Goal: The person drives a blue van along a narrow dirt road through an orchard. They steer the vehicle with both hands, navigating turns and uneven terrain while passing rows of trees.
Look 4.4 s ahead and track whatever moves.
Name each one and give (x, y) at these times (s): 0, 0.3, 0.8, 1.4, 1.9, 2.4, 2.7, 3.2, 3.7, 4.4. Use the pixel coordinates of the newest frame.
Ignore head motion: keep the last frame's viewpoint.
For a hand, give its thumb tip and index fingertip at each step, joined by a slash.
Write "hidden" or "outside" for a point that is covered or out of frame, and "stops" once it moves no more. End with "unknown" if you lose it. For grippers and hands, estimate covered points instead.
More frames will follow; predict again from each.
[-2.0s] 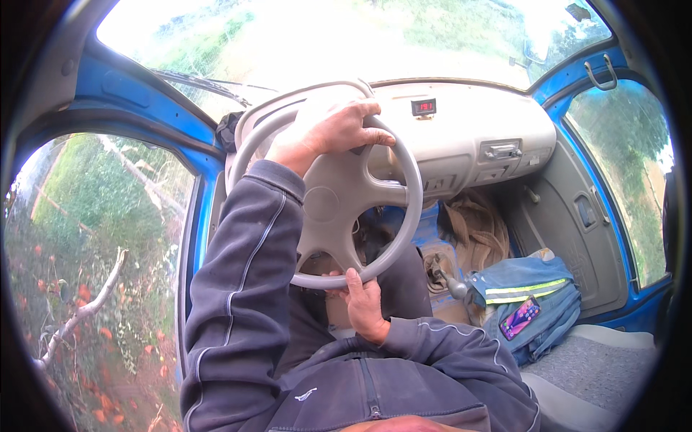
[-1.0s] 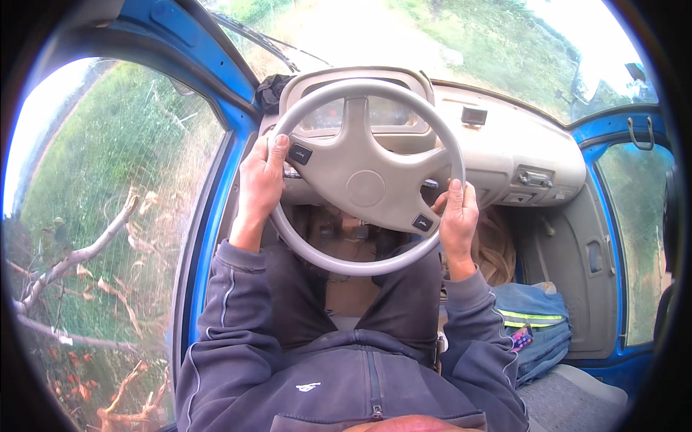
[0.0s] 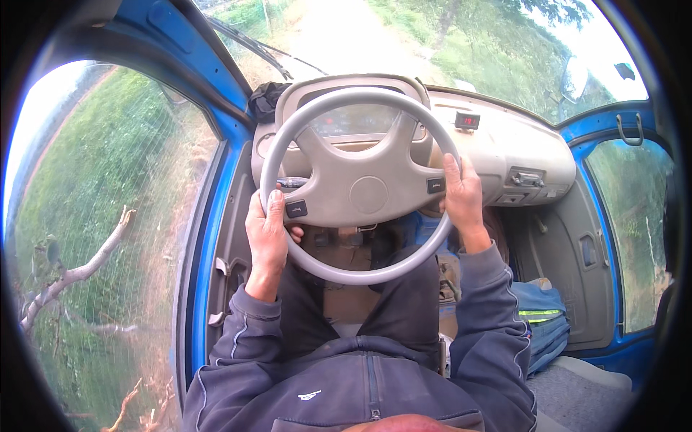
grey steering wheel: (367, 192) (366, 192) (368, 192) (357, 192) (355, 189) (360, 192) (369, 189) (369, 186) (381, 183) (372, 186)
left hand: (275, 192)/(280, 190) (274, 187)/(279, 184) (277, 172)/(279, 172) (292, 127)/(292, 121) (310, 109)/(309, 104) (329, 107)/(316, 93) (367, 103)/(353, 87) (354, 100)/(338, 84) (325, 108)/(319, 100) (294, 138)/(291, 130)
right hand: (449, 155)/(443, 157) (448, 156)/(441, 163) (454, 175)/(445, 184) (439, 203)/(436, 197) (431, 165)/(432, 157) (438, 205)/(436, 206) (438, 219)/(433, 222) (448, 204)/(440, 209) (463, 180)/(454, 182) (459, 148)/(450, 154)

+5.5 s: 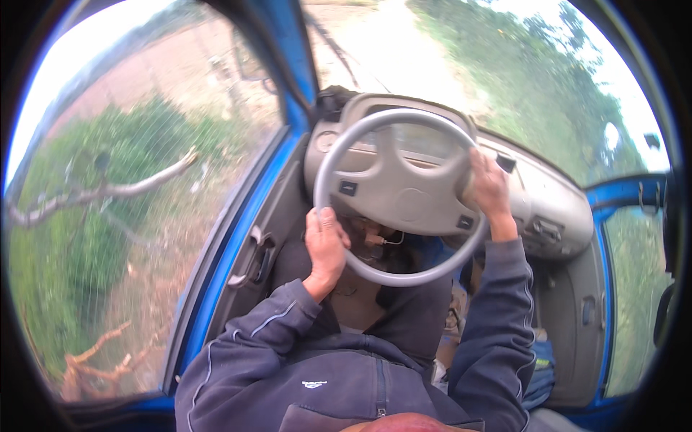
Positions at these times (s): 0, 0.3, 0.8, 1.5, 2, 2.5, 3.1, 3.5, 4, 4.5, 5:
left hand: (327, 208)/(335, 207) (315, 208)/(323, 207) (351, 134)/(354, 138) (330, 164)/(337, 169) (338, 138)/(333, 127) (363, 137)/(356, 146) (360, 150)/(355, 151) (360, 131)/(352, 126) (351, 149)/(344, 145) (355, 141)/(349, 136) (352, 147)/(347, 147)
right hand: (476, 152)/(474, 157) (467, 151)/(466, 162) (482, 218)/(468, 226) (487, 189)/(477, 202) (479, 153)/(477, 162) (448, 127)/(458, 141) (453, 134)/(464, 147) (479, 197)/(468, 212) (484, 179)/(476, 194) (485, 185)/(475, 201) (484, 178)/(477, 189)

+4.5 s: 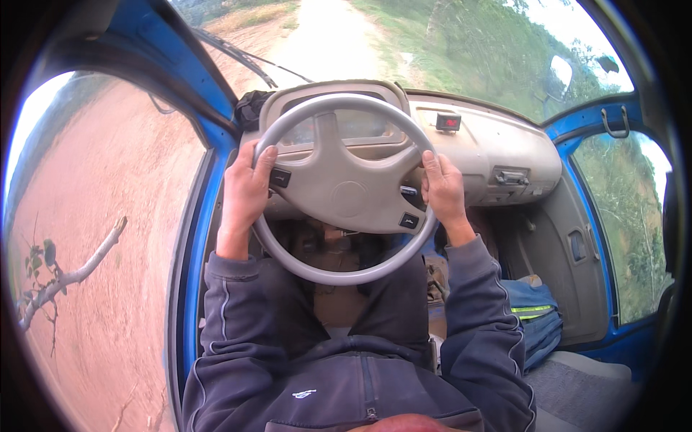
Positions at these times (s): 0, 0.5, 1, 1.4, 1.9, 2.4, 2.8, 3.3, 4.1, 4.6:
left hand: (272, 148)/(267, 144) (272, 155)/(269, 155) (325, 109)/(302, 101) (353, 109)/(331, 98) (280, 128)/(275, 132) (273, 242)/(286, 241) (249, 217)/(259, 220) (259, 211)/(268, 209) (267, 144)/(268, 149) (341, 108)/(317, 96)
right hand: (428, 151)/(422, 170) (424, 144)/(420, 157) (422, 224)/(407, 232) (416, 239)/(401, 246) (428, 182)/(419, 191) (335, 98)/(367, 103) (361, 101)/(379, 109) (391, 112)/(398, 125) (433, 174)/(425, 194) (425, 233)/(408, 241)

